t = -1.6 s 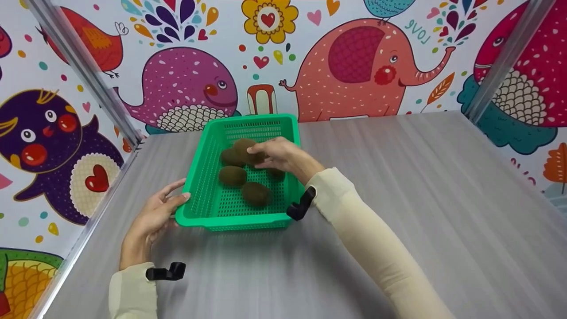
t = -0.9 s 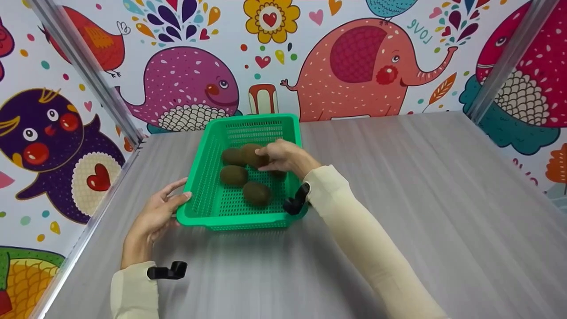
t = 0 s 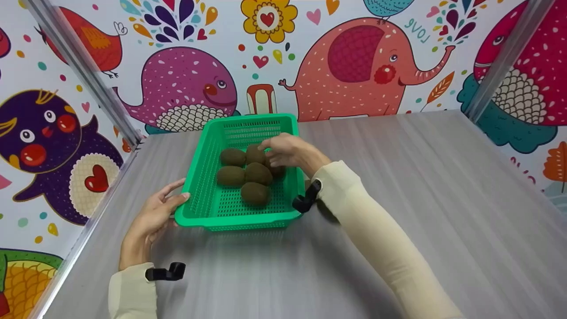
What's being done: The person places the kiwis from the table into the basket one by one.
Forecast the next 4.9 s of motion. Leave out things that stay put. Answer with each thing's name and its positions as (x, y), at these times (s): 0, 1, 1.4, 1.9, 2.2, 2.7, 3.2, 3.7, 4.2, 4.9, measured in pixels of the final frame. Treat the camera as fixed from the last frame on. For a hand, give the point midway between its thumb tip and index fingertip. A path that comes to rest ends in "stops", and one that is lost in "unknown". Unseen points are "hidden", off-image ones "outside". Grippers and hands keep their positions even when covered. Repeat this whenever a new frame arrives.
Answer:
right hand: (259, 151) (274, 148) (291, 154) (310, 166) (319, 176) (328, 183) (330, 189) (327, 197) stops

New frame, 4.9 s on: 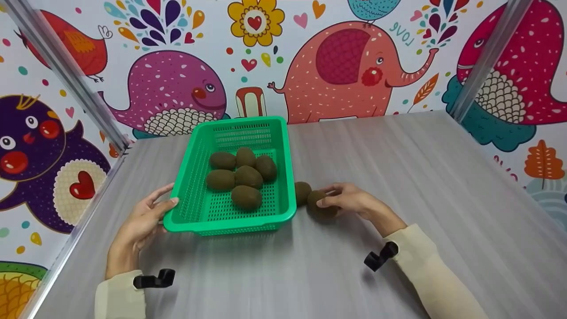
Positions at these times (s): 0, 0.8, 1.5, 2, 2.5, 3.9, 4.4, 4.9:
brown kiwi: (322, 204) (320, 195) (316, 188) (307, 182) (294, 175) (230, 174) (224, 178) (222, 183)
right hand: (318, 203) (319, 193) (317, 185) (309, 179) (296, 172) (226, 174) (218, 179) (216, 183)

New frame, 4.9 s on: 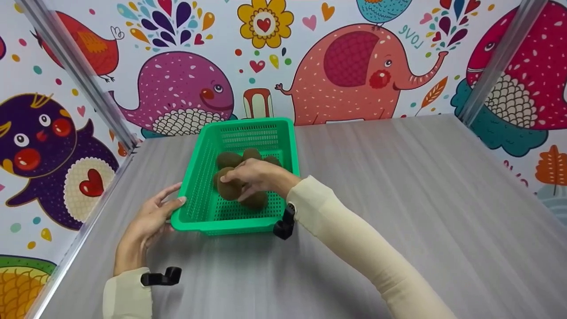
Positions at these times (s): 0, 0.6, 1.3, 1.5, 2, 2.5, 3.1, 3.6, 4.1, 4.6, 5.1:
brown kiwi: (229, 183) (232, 189) (228, 207) stops
right hand: (223, 182) (229, 185) (236, 173) (240, 170) (259, 162) (282, 164) (299, 169) (308, 168) (311, 171) (311, 177) (310, 183)

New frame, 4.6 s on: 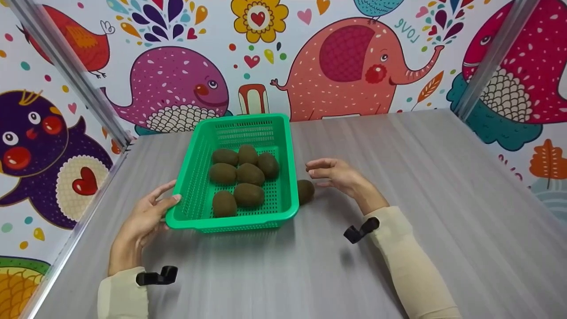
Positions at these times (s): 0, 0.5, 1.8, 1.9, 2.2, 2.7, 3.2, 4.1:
brown kiwi: (304, 191) (304, 191) (306, 188) (306, 187) (307, 180) (308, 165) (314, 157) (292, 154)
right hand: (307, 173) (306, 179) (303, 192) (303, 190) (306, 181) (312, 164) (319, 154) (295, 149)

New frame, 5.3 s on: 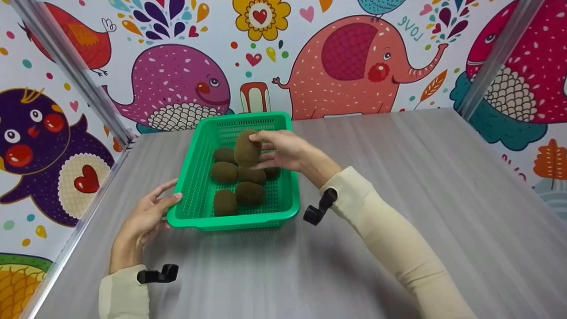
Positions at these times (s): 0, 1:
brown kiwi: (247, 149) (225, 173)
right hand: (249, 141) (229, 164)

